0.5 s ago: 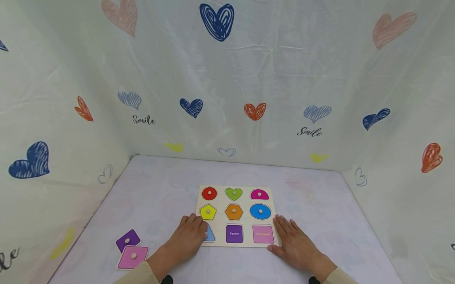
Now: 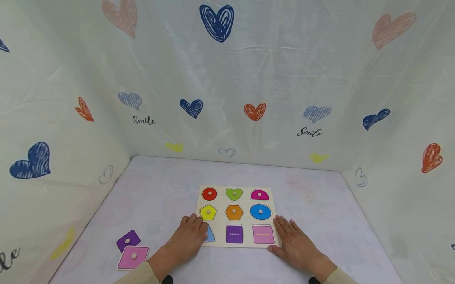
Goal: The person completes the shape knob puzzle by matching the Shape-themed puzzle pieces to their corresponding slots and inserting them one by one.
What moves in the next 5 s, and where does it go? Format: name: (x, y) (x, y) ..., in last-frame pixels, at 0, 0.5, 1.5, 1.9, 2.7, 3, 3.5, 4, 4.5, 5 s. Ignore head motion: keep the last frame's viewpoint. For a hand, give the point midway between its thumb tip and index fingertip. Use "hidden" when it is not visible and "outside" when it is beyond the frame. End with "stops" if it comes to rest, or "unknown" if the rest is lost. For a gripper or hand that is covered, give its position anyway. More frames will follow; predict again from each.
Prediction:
purple square puzzle piece: (129, 241) (129, 241) (129, 241) (130, 240) (131, 239) (131, 238) (140, 223) (155, 213) (184, 212) (206, 216)
left hand: (203, 236) (203, 237) (179, 228) (154, 226) (122, 243) (123, 242) (133, 224) (150, 214) (178, 212) (201, 217)

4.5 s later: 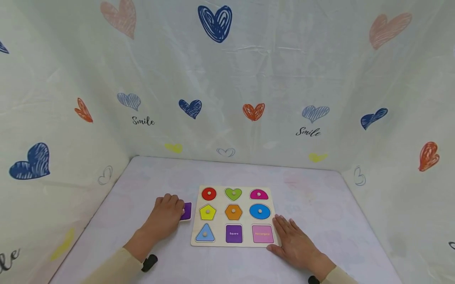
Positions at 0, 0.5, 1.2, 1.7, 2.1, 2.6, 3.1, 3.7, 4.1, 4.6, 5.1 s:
purple square puzzle piece: (183, 211) (205, 215) (225, 223) (229, 223) (232, 226) (236, 232) stops
left hand: (178, 212) (201, 217) (221, 224) (225, 224) (229, 226) (233, 231) stops

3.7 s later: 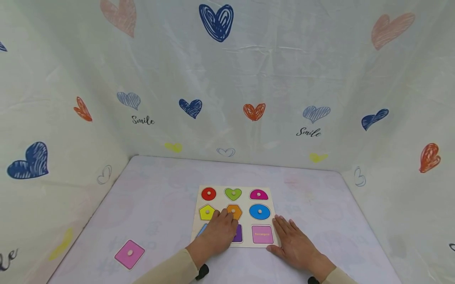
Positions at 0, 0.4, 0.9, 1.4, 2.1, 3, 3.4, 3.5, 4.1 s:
left hand: (233, 232) (232, 233) (232, 233) (232, 232) (233, 233) (202, 227) (174, 234) (163, 240) (126, 256)

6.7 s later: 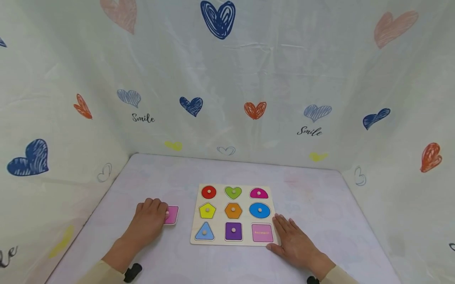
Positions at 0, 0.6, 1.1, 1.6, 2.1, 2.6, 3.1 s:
pink rectangle puzzle piece: (168, 215) (198, 212) (218, 216) (245, 221) (260, 227) (265, 231) (266, 232)
left hand: (161, 214) (193, 213) (213, 217) (241, 221) (255, 226) (261, 229) (262, 229)

